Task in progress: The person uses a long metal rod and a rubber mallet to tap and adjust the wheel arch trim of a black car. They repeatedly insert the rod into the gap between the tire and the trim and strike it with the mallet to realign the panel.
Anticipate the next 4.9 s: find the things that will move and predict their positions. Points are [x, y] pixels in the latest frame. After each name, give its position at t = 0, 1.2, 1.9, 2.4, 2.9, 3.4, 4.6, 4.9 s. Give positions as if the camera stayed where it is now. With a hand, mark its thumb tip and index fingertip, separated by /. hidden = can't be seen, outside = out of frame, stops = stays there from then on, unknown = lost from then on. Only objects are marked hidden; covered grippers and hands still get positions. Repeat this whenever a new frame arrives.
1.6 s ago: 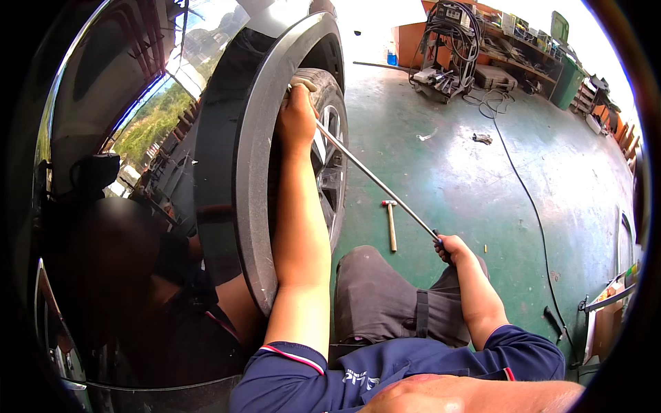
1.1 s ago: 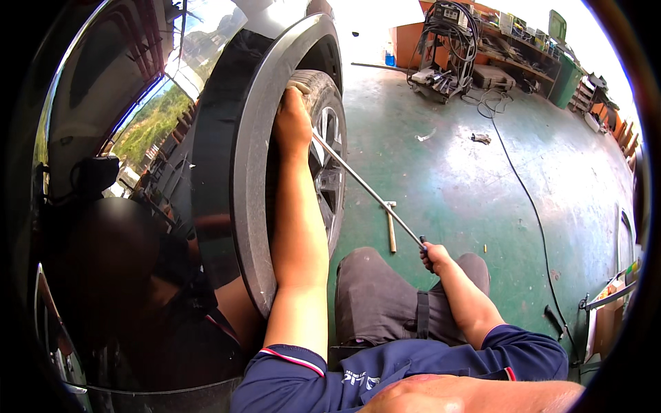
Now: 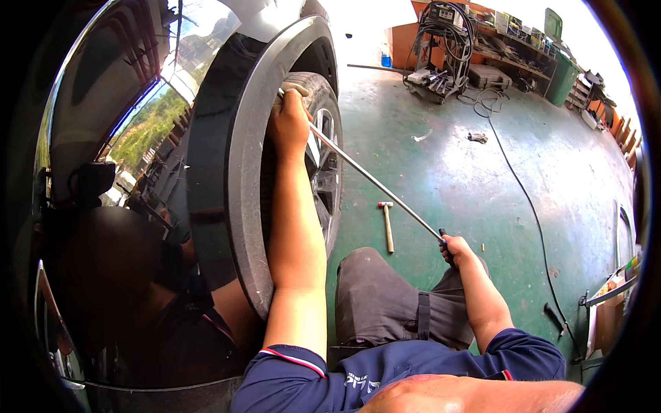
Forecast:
long metal rod with black T-handle: [366, 173] [365, 176] [363, 175] [363, 175] [362, 175] [357, 181] [347, 183] [354, 178]
right hand: [442, 236]/[441, 245] [442, 237]/[440, 247] [441, 238]/[439, 248] [440, 238]/[439, 248] [440, 239]/[439, 248] [424, 242]/[422, 251] [411, 244]/[410, 252] [429, 238]/[429, 246]

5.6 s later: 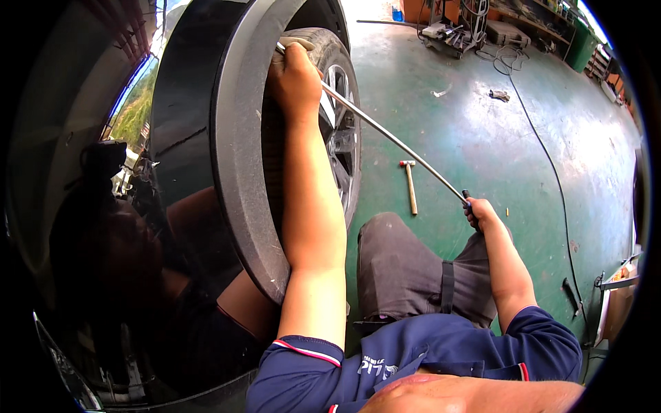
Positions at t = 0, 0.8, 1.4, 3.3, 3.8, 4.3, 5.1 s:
long metal rod with black T-handle: [377, 126] [379, 129] [379, 128] [345, 128] [342, 123] [330, 126] [344, 126]
left hand: [296, 49]/[311, 51] [296, 48]/[311, 50] [296, 47]/[312, 50] [293, 54]/[305, 53] [294, 55]/[304, 54] [282, 61]/[292, 58] [293, 52]/[307, 57]
right hand: [468, 197]/[466, 207] [465, 199]/[465, 208] [468, 197]/[468, 206] outside outside outside [397, 179]/[396, 194]

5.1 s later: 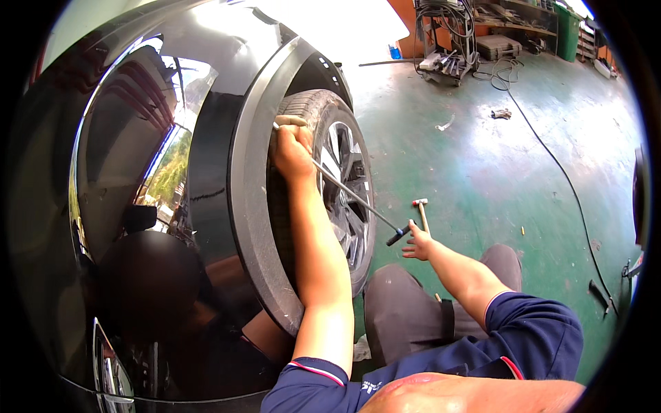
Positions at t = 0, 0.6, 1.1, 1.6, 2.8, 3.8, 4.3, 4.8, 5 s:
long metal rod with black T-handle: [341, 185] [354, 199] [384, 164] [375, 183] [378, 178] [370, 184] [378, 178] [371, 183] [378, 179]
left hand: [291, 127]/[302, 129] [286, 129]/[295, 124] [280, 103]/[287, 102] [282, 106]/[292, 110] [287, 109]/[299, 105] stops
right hand: [408, 220]/[411, 233] [441, 237]/[440, 240] [483, 205]/[478, 213] [456, 222]/[454, 229] [467, 214]/[467, 223] [449, 228]/[451, 236] [467, 219]/[467, 227] [453, 226]/[454, 234] [468, 219]/[468, 227]

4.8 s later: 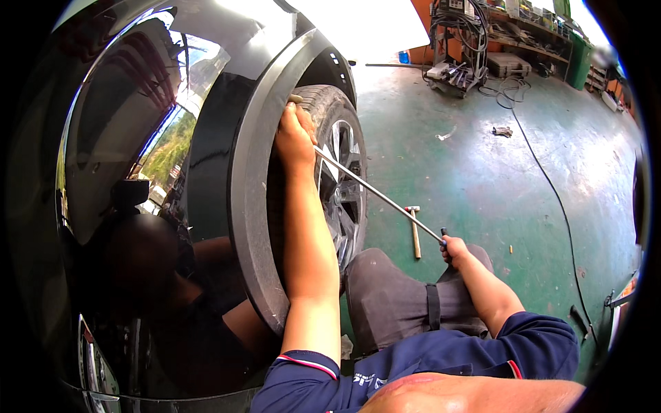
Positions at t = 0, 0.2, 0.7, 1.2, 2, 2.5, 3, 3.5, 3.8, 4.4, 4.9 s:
right hand: [443, 236]/[442, 244] [458, 231]/[457, 239] [436, 242]/[435, 250] [455, 233]/[455, 242] [459, 237]/[458, 244] [432, 246]/[433, 254] [456, 236]/[456, 243] [456, 237]/[456, 245] [456, 237]/[457, 245] [458, 231]/[459, 239] [435, 246]/[434, 255]

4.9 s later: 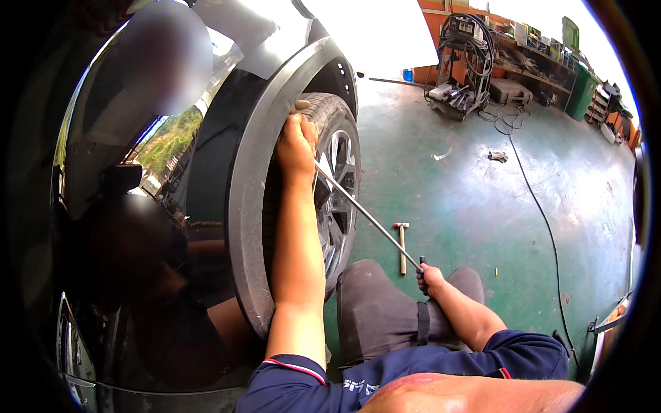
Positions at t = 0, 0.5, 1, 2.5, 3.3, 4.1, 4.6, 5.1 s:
left hand: [296, 113]/[309, 106] [297, 113]/[311, 107] [298, 113]/[311, 106] [287, 102]/[286, 127] [294, 104]/[291, 127] [291, 106]/[289, 128] stops
right hand: [422, 264]/[420, 272] [438, 259]/[439, 267] [439, 255]/[440, 263] [437, 257]/[438, 264] [446, 258]/[444, 265] [441, 258]/[441, 265] [436, 264]/[436, 271] [442, 256]/[441, 264]

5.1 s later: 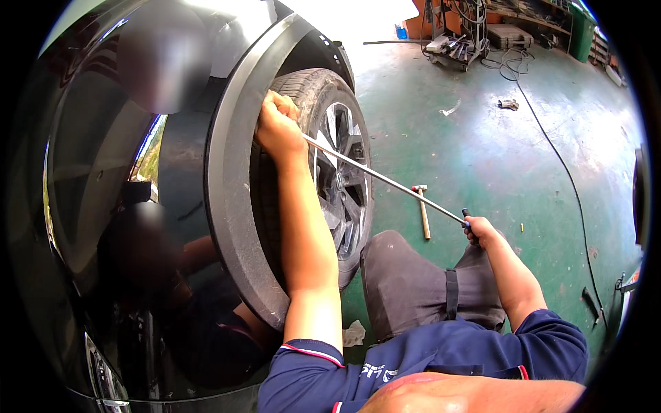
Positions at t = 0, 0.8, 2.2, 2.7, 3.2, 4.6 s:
long metal rod with black T-handle: [370, 170] [374, 173] [377, 173] [359, 180] [367, 174] [356, 178]
right hand: [465, 218]/[465, 226] [470, 223]/[470, 231] [477, 225]/[476, 234] [447, 233]/[447, 242] [459, 220]/[458, 229] [443, 235]/[441, 240]

